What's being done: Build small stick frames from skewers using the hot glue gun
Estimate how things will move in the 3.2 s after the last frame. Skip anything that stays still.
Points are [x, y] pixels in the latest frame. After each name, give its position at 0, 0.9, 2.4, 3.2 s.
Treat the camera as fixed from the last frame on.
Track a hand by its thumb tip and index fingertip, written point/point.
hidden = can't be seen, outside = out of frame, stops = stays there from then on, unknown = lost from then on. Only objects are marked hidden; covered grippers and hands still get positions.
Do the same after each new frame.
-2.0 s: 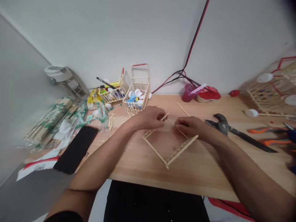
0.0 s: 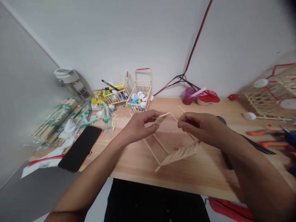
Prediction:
wooden skewer frame: [170, 139] [157, 141] stops
left hand: [159, 127]/[168, 117] [150, 131]/[153, 118] [169, 172]/[162, 149] [170, 165]/[176, 143]
right hand: [179, 124]/[182, 129] [163, 128]/[169, 136] [164, 127]/[173, 139] [168, 126]/[174, 138]

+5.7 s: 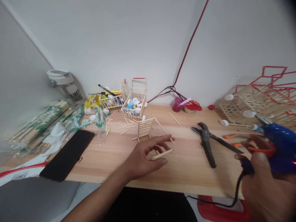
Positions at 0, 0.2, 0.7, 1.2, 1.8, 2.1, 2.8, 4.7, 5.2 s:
blue hot glue gun: [281, 142] [251, 144] [219, 169] [217, 180] [213, 177] [211, 176] [210, 174] [256, 138] [253, 142]
right hand: [253, 147]/[260, 134] [223, 148]/[224, 140] [205, 167]/[198, 163] [199, 178]/[200, 187] [194, 174]/[197, 188] [194, 174]/[200, 191] [195, 172]/[199, 188] [258, 129]/[246, 139] unknown

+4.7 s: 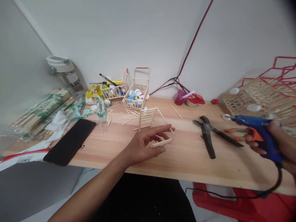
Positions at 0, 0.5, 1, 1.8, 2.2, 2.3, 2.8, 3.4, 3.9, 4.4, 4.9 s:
blue hot glue gun: [260, 128] [258, 130] [255, 132] stops
left hand: [166, 151]/[172, 126] [167, 151]/[173, 126] [167, 151]/[172, 126] [166, 151]/[169, 129] [167, 150]/[168, 142] [167, 150]/[167, 142] [166, 148]/[167, 141] [165, 147]/[167, 140] [161, 152]/[162, 136] [146, 115]/[146, 106] [153, 113]/[160, 106]

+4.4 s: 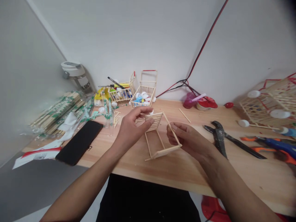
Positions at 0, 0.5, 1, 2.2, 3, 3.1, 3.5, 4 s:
wooden skewer frame: [162, 137] [162, 137] [164, 137] [164, 135] [164, 134] [164, 134] [163, 134] [168, 125]
left hand: [152, 119]/[153, 111] [160, 118]/[168, 111] [161, 120]/[175, 116] [172, 154]/[180, 154] [172, 152]/[180, 154] [171, 153]/[179, 154] [173, 152]/[180, 149] [176, 142]/[181, 141]
right hand: [170, 125]/[173, 135] [170, 126]/[174, 135] [170, 126]/[174, 134] [171, 126]/[174, 136] [170, 125]/[174, 136] [171, 125]/[173, 135] [171, 125]/[173, 135] [177, 119]/[179, 130]

